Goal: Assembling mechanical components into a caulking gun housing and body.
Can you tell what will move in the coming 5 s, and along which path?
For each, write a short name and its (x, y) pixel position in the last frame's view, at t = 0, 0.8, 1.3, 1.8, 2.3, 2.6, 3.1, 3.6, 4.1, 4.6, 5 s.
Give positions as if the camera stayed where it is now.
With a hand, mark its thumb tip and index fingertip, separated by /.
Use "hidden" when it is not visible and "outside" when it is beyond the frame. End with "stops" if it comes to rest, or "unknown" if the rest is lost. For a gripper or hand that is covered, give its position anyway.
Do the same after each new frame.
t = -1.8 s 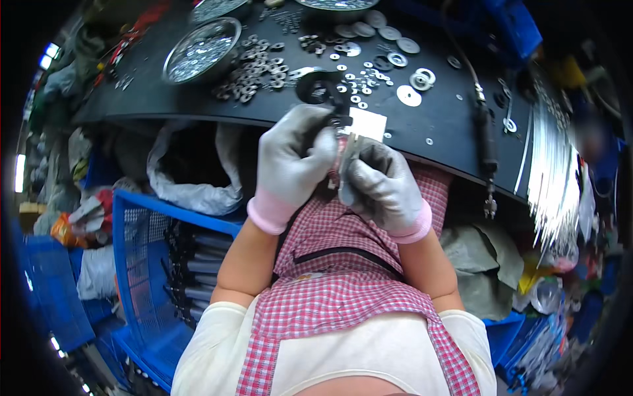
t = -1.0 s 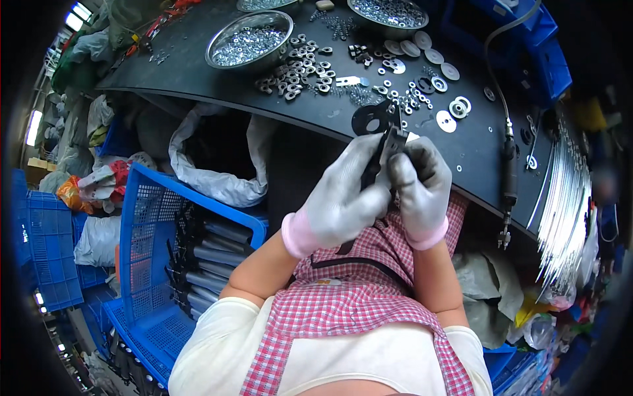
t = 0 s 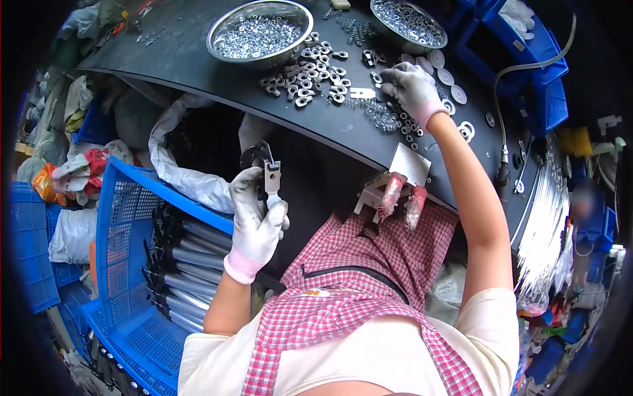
black caulking gun handle frame: (260, 168) (280, 165) (299, 170) (348, 189) (368, 195) (384, 174) (401, 162) (369, 182) (364, 171) (419, 199) (434, 253)
flat silver release plate: (272, 182) (293, 183) (307, 193) (354, 208) (373, 215) (374, 209) (371, 210) (369, 210) (363, 200) (370, 224) (380, 262)
small metal drive block: hidden hidden (380, 67) hidden hidden hidden hidden hidden hidden hidden (446, 246)
long steel rod: (529, 203) (529, 203) (529, 203) (529, 203) (529, 203) (529, 203) (529, 203) (529, 203) (525, 226) (548, 236) (522, 239)
left hand: (281, 206)/(259, 170) (286, 197)/(262, 152) (298, 206)/(283, 158) (342, 206)/(354, 149) (361, 218)/(387, 159) (359, 216)/(388, 167) (367, 211)/(399, 171) (352, 214)/(372, 175) (351, 208)/(362, 157) (357, 241)/(387, 155) (337, 283)/(450, 235)
right hand: (387, 88)/(385, 80) (392, 95)/(391, 82) (378, 80)/(386, 71) (375, 166)/(378, 162) (392, 170)/(389, 158) (390, 176)/(396, 157) (395, 173)/(411, 153) (487, 193)/(494, 182) (524, 211)/(525, 209) (567, 245)/(570, 232) (554, 256)/(558, 243)

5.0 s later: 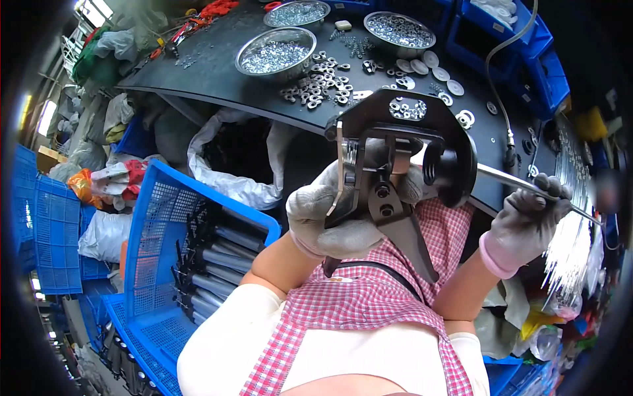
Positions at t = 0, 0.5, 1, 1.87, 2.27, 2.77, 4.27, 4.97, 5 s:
black caulking gun handle frame: (391, 163) (407, 162) (413, 190) (408, 176) (392, 173) (380, 188) (354, 177) (364, 196) (364, 192)
flat silver release plate: (341, 170) (373, 156) (384, 181) (386, 168) (364, 168) (357, 173) (323, 167) (340, 186) (339, 180)
small metal drive block: (401, 156) (422, 157) (432, 187) (421, 168) (402, 167) (385, 180) (358, 172) (372, 192) (372, 186)
small coil spring: hidden (437, 160) (449, 186) (433, 173) (415, 170) (396, 186) hidden hidden hidden
long steel rod: (514, 181) (505, 181) (494, 189) (487, 195) (470, 184) (440, 209) (346, 171) (314, 180) (315, 173)
left hand: (310, 193)/(402, 147) (354, 191)/(419, 150) (354, 177)/(419, 146) (368, 162)/(422, 164) (344, 155)/(402, 155) (342, 163)/(385, 186) (312, 166)/(368, 175) (359, 190)/(397, 204) (349, 186)/(393, 199)
right hand: (565, 207)/(564, 190) (548, 203)/(548, 185) (530, 196)/(530, 179) (517, 204)/(515, 192) (505, 207)/(483, 205) (470, 233)/(459, 201) (468, 222)/(465, 214) (441, 219)/(439, 209) (448, 215)/(446, 208)

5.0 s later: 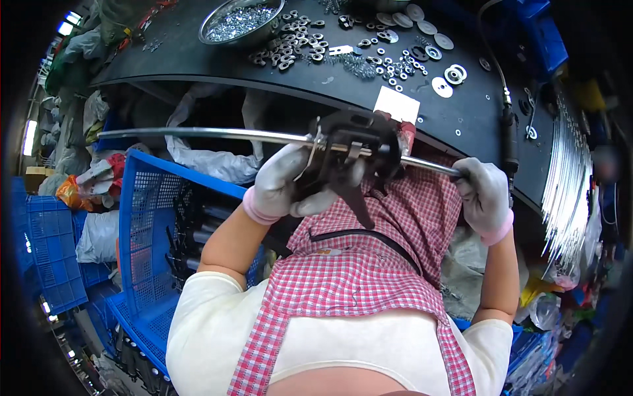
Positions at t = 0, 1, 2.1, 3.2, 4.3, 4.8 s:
black caulking gun handle frame: (349, 156) (523, 219) (378, 160) (372, 158) (365, 162) (370, 187)
flat silver release plate: (315, 147) (492, 208) hidden hidden hidden hidden
long steel rod: (292, 140) (458, 193) (377, 156) (373, 155) hidden hidden
black ribbed threaded cap: hidden hidden hidden (530, 260) (475, 145) (475, 145)
left hand: (325, 153)/(380, 164) (265, 140)/(293, 137) (379, 165)/(387, 122) outside (389, 147)/(411, 136) (399, 169)/(404, 161)
right hand: (444, 180)/(443, 172) (565, 220)/(564, 215) (478, 253)/(479, 254) (529, 258)/(536, 235) (354, 233)/(338, 213) (444, 1)/outside

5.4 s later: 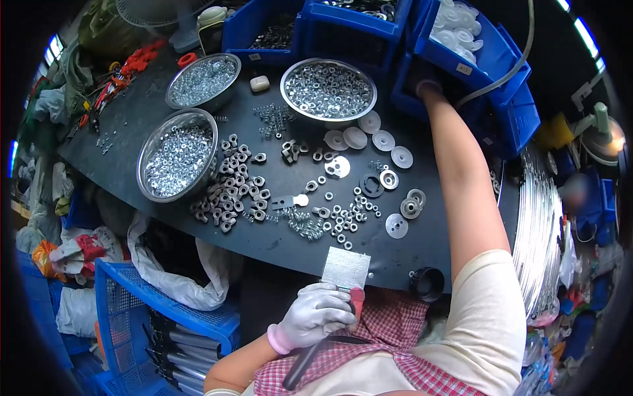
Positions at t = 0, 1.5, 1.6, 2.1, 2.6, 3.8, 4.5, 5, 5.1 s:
black caulking gun handle frame: (328, 325) (326, 324) (326, 324) (326, 329) (326, 326) (337, 299) (338, 297) (326, 323) (324, 322)
long steel rod: hidden hidden hidden hidden hidden (341, 286) (341, 286) (327, 303) (327, 302)
black ribbed threaded cap: (427, 284) (427, 284) (427, 284) (427, 284) (427, 284) (427, 284) (405, 285) (331, 307) (331, 305)
black plastic ring washer: hidden hidden hidden hidden (417, 102) (344, 302) (340, 294) hidden hidden
left hand: (346, 325)/(351, 319) (349, 324)/(349, 318) (349, 324)/(349, 318) (350, 326)/(351, 314) (349, 323)/(351, 315) (353, 322)/(326, 265) (351, 314)/(337, 273) (345, 334)/(328, 283) (346, 325)/(330, 283)
right hand: (395, 69)/(404, 58) (414, 152)/(414, 126) (412, 149)/(413, 126) (399, 90)/(404, 79) (413, 107)/(412, 95) (359, 306)/(371, 293) (399, 310)/(407, 301) (399, 298)/(392, 287) (467, 206)/(464, 197)

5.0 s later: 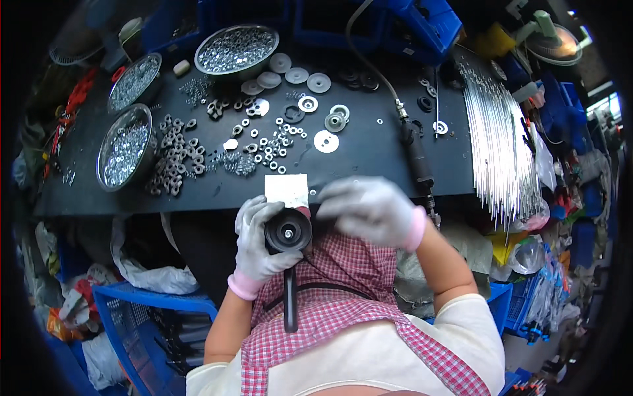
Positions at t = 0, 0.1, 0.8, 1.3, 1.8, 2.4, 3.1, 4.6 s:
black caulking gun handle frame: (290, 252) (288, 252) (285, 253) (283, 281) (283, 281) (285, 254) (284, 259) (299, 237)
long steel rod: (288, 234) (287, 233) (289, 230) (291, 226) (293, 222) (298, 220) hidden (327, 192)
black ribbed threaded cap: (288, 233) (287, 231) (289, 227) (291, 223) (294, 219) (298, 217) (299, 217) (315, 208)
black piston disc with holes: hidden hidden (326, 151) (307, 208) (356, 183) (304, 210) (293, 218) (327, 193)
left hand: (308, 257)/(276, 207) (307, 248)/(277, 206) (317, 244)/(271, 202) (299, 226)/(281, 220) (209, 212)/(205, 196) (317, 235)/(286, 193) (320, 234)/(288, 196) (299, 231)/(297, 228)
right hand: (348, 204)/(335, 193) (400, 105)/(396, 99) (337, 160)/(331, 131) (301, 227)/(310, 177) (354, 196)/(367, 163) (315, 213)/(308, 206) (323, 237)/(292, 229) (286, 247)/(289, 249)

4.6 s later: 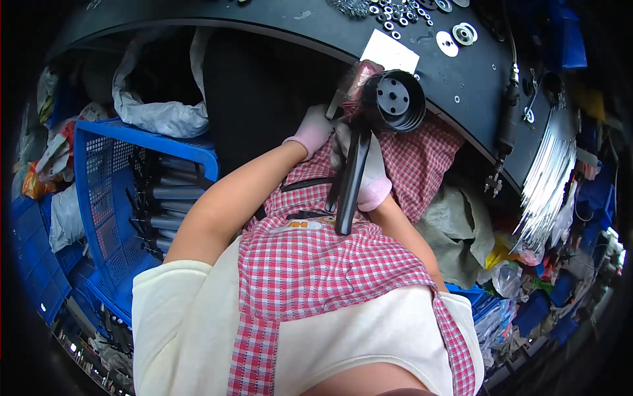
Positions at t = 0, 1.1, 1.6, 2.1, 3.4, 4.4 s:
black caulking gun handle frame: (368, 121) (366, 119) (372, 130) (374, 126) (371, 140) (374, 135)
black ribbed threaded cap: (395, 101) (385, 103) (379, 99) (386, 97) (395, 100) (399, 95)
black piston disc with holes: (393, 97) (387, 106) (375, 99) (382, 97) (393, 99) (395, 93)
black pneumatic screwdriver with hose: (508, 119) (508, 119) (508, 119) (515, 127) (502, 77) (496, 74)
left hand: (344, 119)/(340, 115) (400, 148)/(392, 54) (390, 131)/(376, 45) (394, 122)/(387, 50) (404, 127)/(399, 64) (401, 119)/(396, 61)
right hand: (341, 126)/(340, 129) (419, 131)/(397, 102) (416, 136)/(411, 97) (518, 117)/(515, 114) (539, 72)/(527, 16) (531, 56)/outside

